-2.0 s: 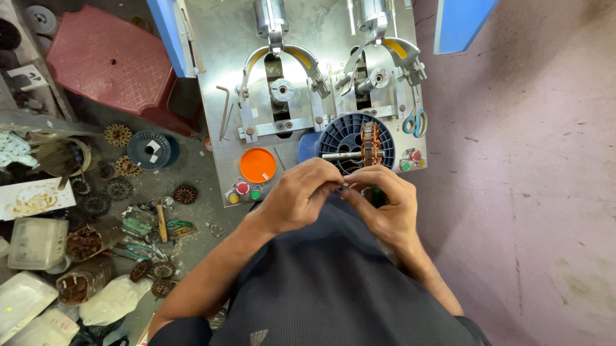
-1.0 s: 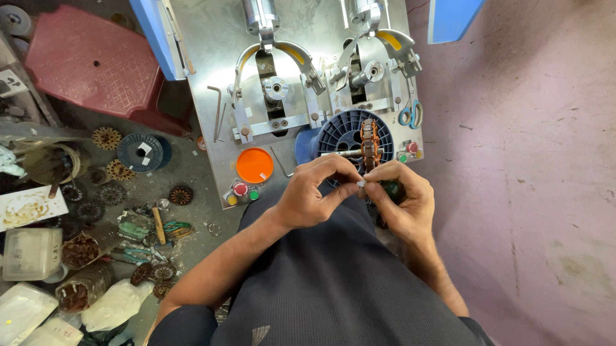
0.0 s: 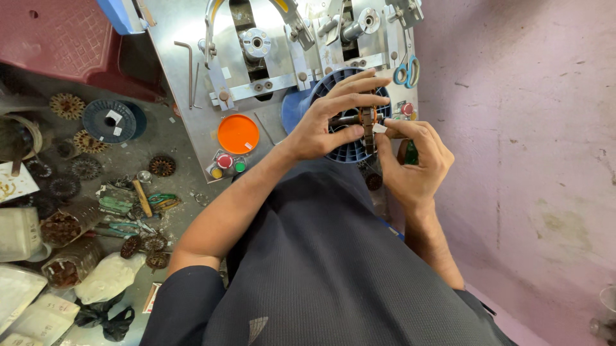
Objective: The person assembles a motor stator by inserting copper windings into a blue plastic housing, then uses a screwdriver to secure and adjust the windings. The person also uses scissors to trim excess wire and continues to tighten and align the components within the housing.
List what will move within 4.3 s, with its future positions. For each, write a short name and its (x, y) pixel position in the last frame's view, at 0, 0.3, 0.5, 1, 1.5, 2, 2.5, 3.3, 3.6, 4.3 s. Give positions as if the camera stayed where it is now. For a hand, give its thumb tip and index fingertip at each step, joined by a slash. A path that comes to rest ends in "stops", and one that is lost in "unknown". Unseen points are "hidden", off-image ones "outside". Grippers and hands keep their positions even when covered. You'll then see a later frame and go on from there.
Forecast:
copper-wound stator with shaft: (368, 126) (365, 124) (364, 124) (366, 124) (367, 128) (365, 129) (363, 126) (364, 115) (369, 111) (369, 122)
green-handled screwdriver: (410, 153) (402, 157) (395, 158) (391, 148) (418, 117) (411, 109) (401, 109) (444, 114) (433, 147) (415, 137)
left hand: (364, 134)/(382, 104) (364, 141)/(377, 117) (364, 142)/(378, 116) (365, 133)/(379, 113) (364, 144)/(380, 103) (361, 149)/(379, 103) (360, 144)/(377, 100) (377, 148)/(377, 90) (375, 146)/(378, 79) (364, 135)/(379, 105)
right hand: (381, 133)/(389, 124) (378, 133)/(385, 131) (376, 135)/(382, 135) (376, 135)/(378, 129) (383, 131)/(384, 120) (379, 132)/(382, 121) (375, 129)/(379, 120) (436, 112)/(473, 90) (403, 134)/(481, 136) (393, 132)/(432, 130)

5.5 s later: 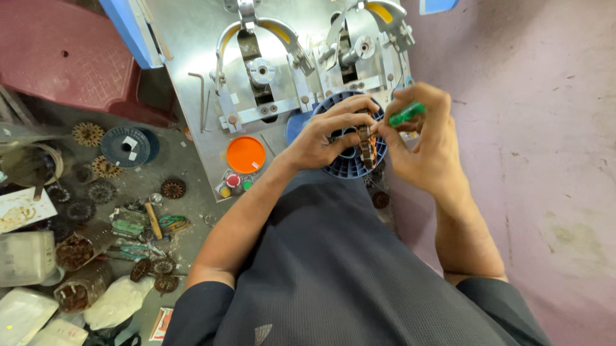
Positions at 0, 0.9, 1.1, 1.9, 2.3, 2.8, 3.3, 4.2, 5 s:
copper-wound stator with shaft: (367, 142) (390, 122) (390, 122) (390, 122) (390, 122) (390, 122) (390, 122) (390, 122) (370, 138)
green-handled screwdriver: (400, 117) (455, 128) (455, 129) (462, 135) (456, 144) (398, 166) (401, 171) (400, 166) (408, 166)
small white insulation piece: (255, 165) hidden hidden hidden hidden (358, 160) (363, 159) (368, 158) (381, 144)
left hand: (365, 142)/(376, 122) (266, 157)/(263, 154) (264, 158)/(263, 154) (267, 160)/(262, 158) (267, 154)/(262, 154) (357, 163)/(356, 153) (363, 162)/(365, 156) (369, 161)/(366, 151) (367, 148)/(381, 122)
right hand: (381, 126)/(404, 95) (431, 122)/(488, 105) (431, 123)/(487, 106) (449, 125)/(485, 110) (458, 130)/(474, 111) (365, 165)/(368, 152) (373, 159)/(377, 155) (372, 160)/(380, 151) (383, 146)/(389, 141)

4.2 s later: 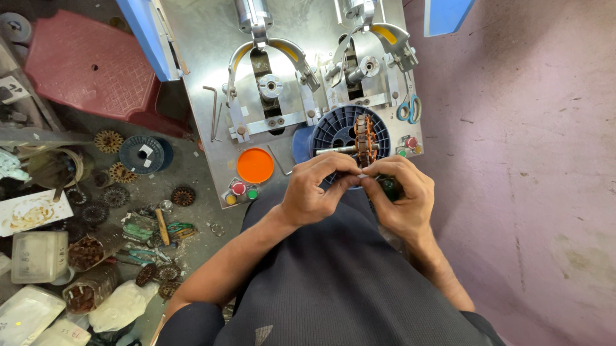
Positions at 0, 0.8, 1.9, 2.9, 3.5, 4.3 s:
copper-wound stator with shaft: (365, 141) (357, 157) (354, 155) (352, 160) (359, 149) (390, 140)
green-handled screwdriver: (389, 185) (398, 185) (383, 173) (400, 146) (405, 156) (459, 149)
small white insulation piece: (361, 176) (371, 162) (366, 164) hidden hidden hidden
left hand: (358, 179)/(355, 170) (359, 167)/(372, 142) (361, 163)/(369, 144) (358, 181)/(370, 142) (367, 189)/(360, 110) (384, 188)/(359, 128)
right hand: (363, 178)/(369, 170) (374, 165)/(379, 160) (371, 164)/(372, 159) (374, 165)/(380, 157) (381, 155)/(391, 134) (441, 152)/(472, 130)

